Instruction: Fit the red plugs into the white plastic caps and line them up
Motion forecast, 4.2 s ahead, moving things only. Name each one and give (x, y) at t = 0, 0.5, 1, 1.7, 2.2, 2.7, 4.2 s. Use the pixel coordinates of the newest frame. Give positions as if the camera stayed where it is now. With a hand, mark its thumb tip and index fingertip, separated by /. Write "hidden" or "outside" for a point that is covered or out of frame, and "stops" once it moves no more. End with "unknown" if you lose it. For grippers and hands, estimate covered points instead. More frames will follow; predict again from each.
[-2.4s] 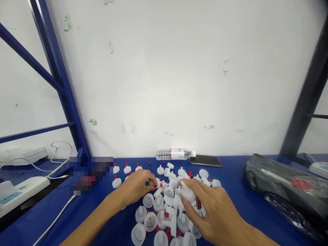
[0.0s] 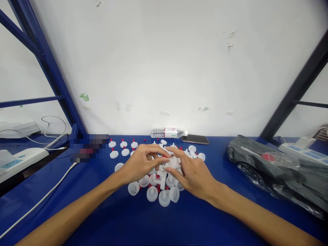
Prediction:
white plastic cap: (173, 163) (135, 143) (136, 150) (136, 149) hidden hidden hidden
left hand: (171, 157)/(170, 160) (138, 139)/(136, 137) (139, 147)/(138, 142) (138, 144)/(137, 141) (145, 148)/(144, 145) (164, 147)/(162, 151) (165, 160)/(161, 161)
right hand: (168, 167)/(167, 147) (172, 161)/(169, 145) (172, 163)/(167, 149) (175, 160)/(169, 158) (175, 161)/(169, 160) (170, 160)/(171, 145) (167, 166)/(172, 159)

